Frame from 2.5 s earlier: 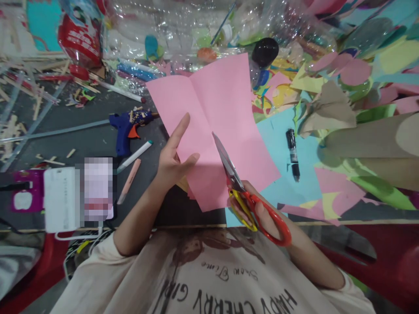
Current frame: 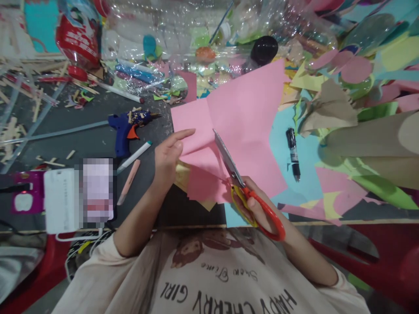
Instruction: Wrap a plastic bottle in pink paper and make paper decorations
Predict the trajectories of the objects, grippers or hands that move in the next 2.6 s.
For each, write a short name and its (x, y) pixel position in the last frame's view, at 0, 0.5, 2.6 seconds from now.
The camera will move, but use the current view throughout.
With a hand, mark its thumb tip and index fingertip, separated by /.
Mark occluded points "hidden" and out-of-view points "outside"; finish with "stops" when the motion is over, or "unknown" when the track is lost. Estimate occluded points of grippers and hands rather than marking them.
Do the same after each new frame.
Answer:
large pink paper sheet: (236, 133) (232, 143) (235, 155)
left hand: (184, 140)/(192, 133) (195, 145)/(194, 134) (204, 163)/(198, 124)
right hand: (248, 199)/(229, 188) (254, 204)/(234, 196) (251, 192)/(225, 188)

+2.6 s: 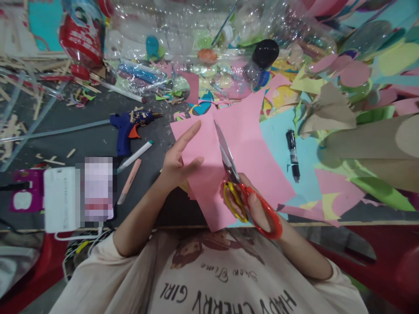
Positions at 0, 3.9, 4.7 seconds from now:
red and yellow scissors: (238, 186) (253, 180) (294, 152)
large pink paper sheet: (236, 155) (237, 166) (243, 169)
left hand: (205, 163)/(200, 124) (189, 140)/(181, 117) (214, 173)/(224, 164)
right hand: (251, 192)/(226, 188) (254, 187)/(240, 180) (291, 162)/(294, 146)

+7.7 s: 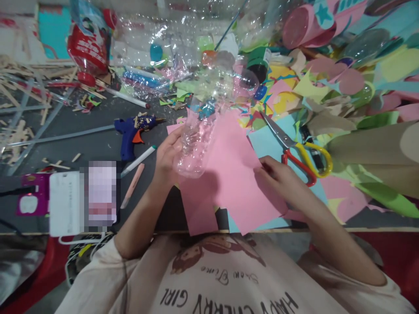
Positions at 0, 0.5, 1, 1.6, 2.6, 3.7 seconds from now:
large pink paper sheet: (245, 179) (279, 169) (282, 166) (271, 166) (264, 156) (266, 156)
clear plastic bottle with white cap: (202, 122) (198, 109) (205, 119) (209, 121) (217, 120) (208, 134)
left hand: (181, 141)/(190, 128) (174, 137)/(185, 124) (189, 141)/(192, 128) (193, 145)/(195, 129) (197, 154)/(202, 133) (213, 169)/(199, 125)
right hand: (255, 169)/(262, 175) (276, 143)/(267, 144) (227, 143)/(223, 132) (238, 135)/(232, 137) (235, 121)/(229, 123) (225, 126)/(216, 126)

